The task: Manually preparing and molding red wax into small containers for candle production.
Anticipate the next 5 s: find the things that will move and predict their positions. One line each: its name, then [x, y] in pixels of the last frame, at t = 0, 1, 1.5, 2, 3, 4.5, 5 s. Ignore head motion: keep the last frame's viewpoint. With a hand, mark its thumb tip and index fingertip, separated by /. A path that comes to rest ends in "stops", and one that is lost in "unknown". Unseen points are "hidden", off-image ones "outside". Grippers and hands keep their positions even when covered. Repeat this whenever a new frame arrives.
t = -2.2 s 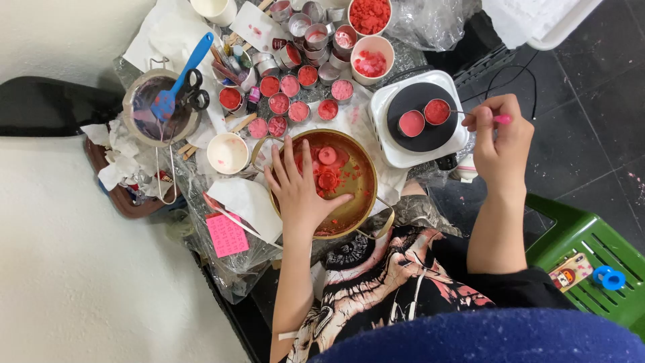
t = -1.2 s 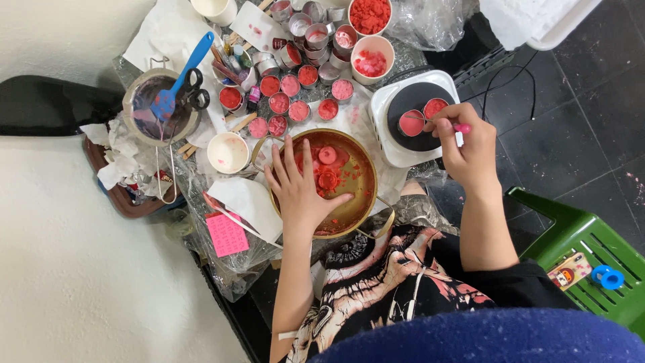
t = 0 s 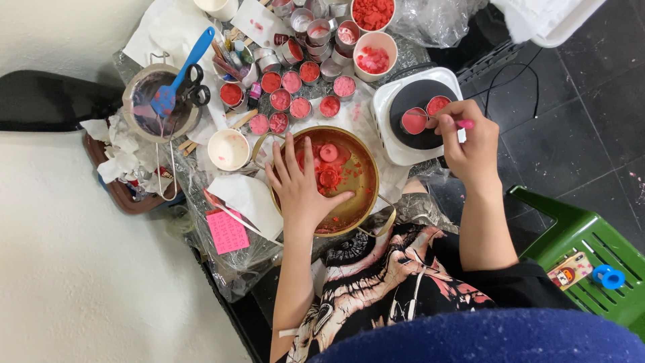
pink-handled metal tool: [448, 121] [458, 123] [458, 123] [456, 123] [460, 117] [476, 106] [490, 109]
right hand: [442, 112]/[443, 116] [458, 110]/[451, 115] [459, 111]/[452, 115] [455, 111]/[451, 116] [457, 105]/[449, 113] [468, 98]/[467, 102] [499, 96]/[478, 104]

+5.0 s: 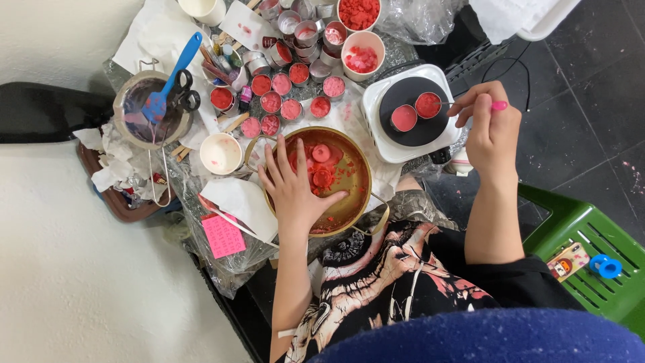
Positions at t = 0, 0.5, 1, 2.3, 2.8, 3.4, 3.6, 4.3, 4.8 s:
pink-handled metal tool: [476, 104] [466, 100] [475, 102] [463, 105] [461, 109] [445, 114] [435, 113] [425, 108] [434, 109]
right hand: [484, 91]/[465, 100] [463, 88]/[455, 103] [474, 90]/[461, 101] [462, 95]/[450, 106] [457, 100]/[443, 109] [441, 104]/[430, 111] [430, 106]/[423, 112] [418, 101]/[416, 107] [430, 95]/[421, 103]

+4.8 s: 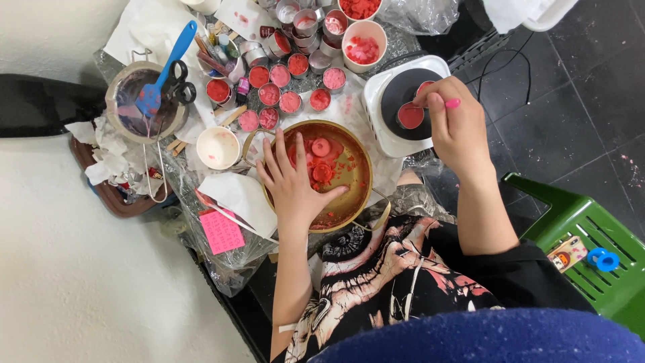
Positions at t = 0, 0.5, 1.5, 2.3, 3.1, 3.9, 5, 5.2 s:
pink-handled metal tool: [436, 105] [446, 100] [449, 106] [437, 108] [448, 119] [447, 113] [477, 93] [481, 93]
right hand: [432, 91]/[423, 99] [439, 86]/[436, 85] [452, 92]/[454, 81] [439, 95]/[437, 89] [450, 116]/[444, 107] [453, 108]/[458, 80] [489, 78]/[492, 70] [494, 78]/[492, 74]

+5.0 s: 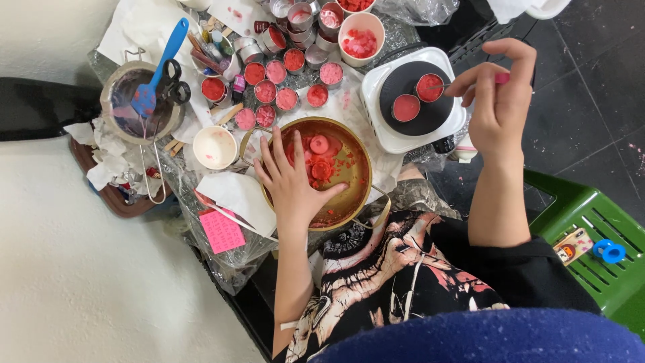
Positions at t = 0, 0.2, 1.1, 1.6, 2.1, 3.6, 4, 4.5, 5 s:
pink-handled metal tool: [476, 82] [479, 82] [461, 81] [473, 86] [450, 101] [441, 103] [452, 104] [446, 104] [507, 107]
right hand: [488, 66]/[490, 57] [492, 66]/[491, 61] [465, 67]/[460, 65] [485, 67]/[477, 64] [454, 86]/[446, 82] [448, 92]/[443, 88] [462, 89]/[455, 90] [458, 89]/[450, 87] [499, 97]/[540, 79]

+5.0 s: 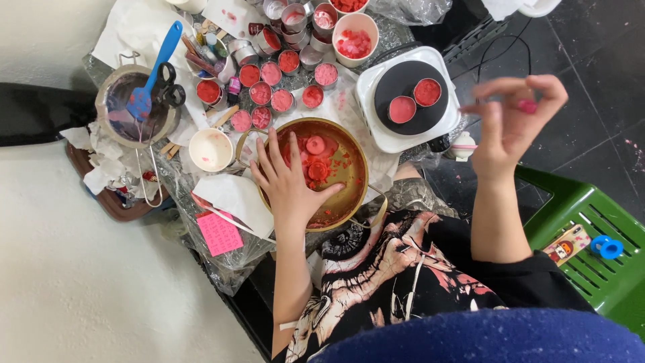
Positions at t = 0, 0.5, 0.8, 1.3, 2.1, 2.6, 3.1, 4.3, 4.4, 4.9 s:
pink-handled metal tool: [499, 107] [506, 102] [504, 102] [500, 104] [452, 136] [453, 136] [450, 131] [448, 133] [447, 130] [446, 138]
right hand: [491, 97]/[532, 79] [432, 149]/[504, 116] [437, 145]/[502, 115] [505, 100]/[518, 94] [437, 121]/[434, 121] [439, 125]/[437, 127] [454, 124]/[452, 126] [442, 123]/[436, 125] [445, 122]/[438, 124] [434, 125]/[428, 127]

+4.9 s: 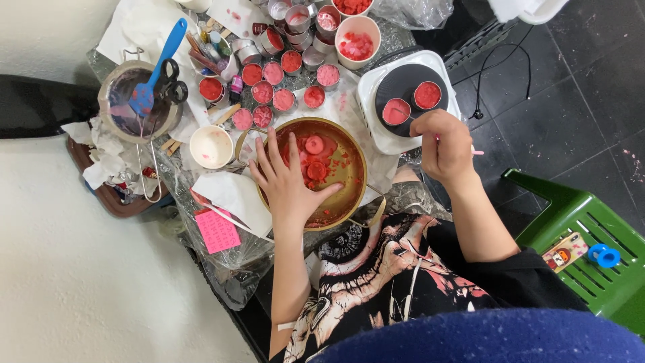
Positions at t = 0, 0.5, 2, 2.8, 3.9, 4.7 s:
pink-handled metal tool: [440, 135] [443, 129] [446, 123] [449, 118] [443, 118] [459, 103]
right hand: [429, 123]/[422, 124] [436, 123]/[430, 123] [456, 115]/[449, 113] [456, 110]/[452, 108] [452, 112]/[447, 110] [472, 97]/[472, 92]

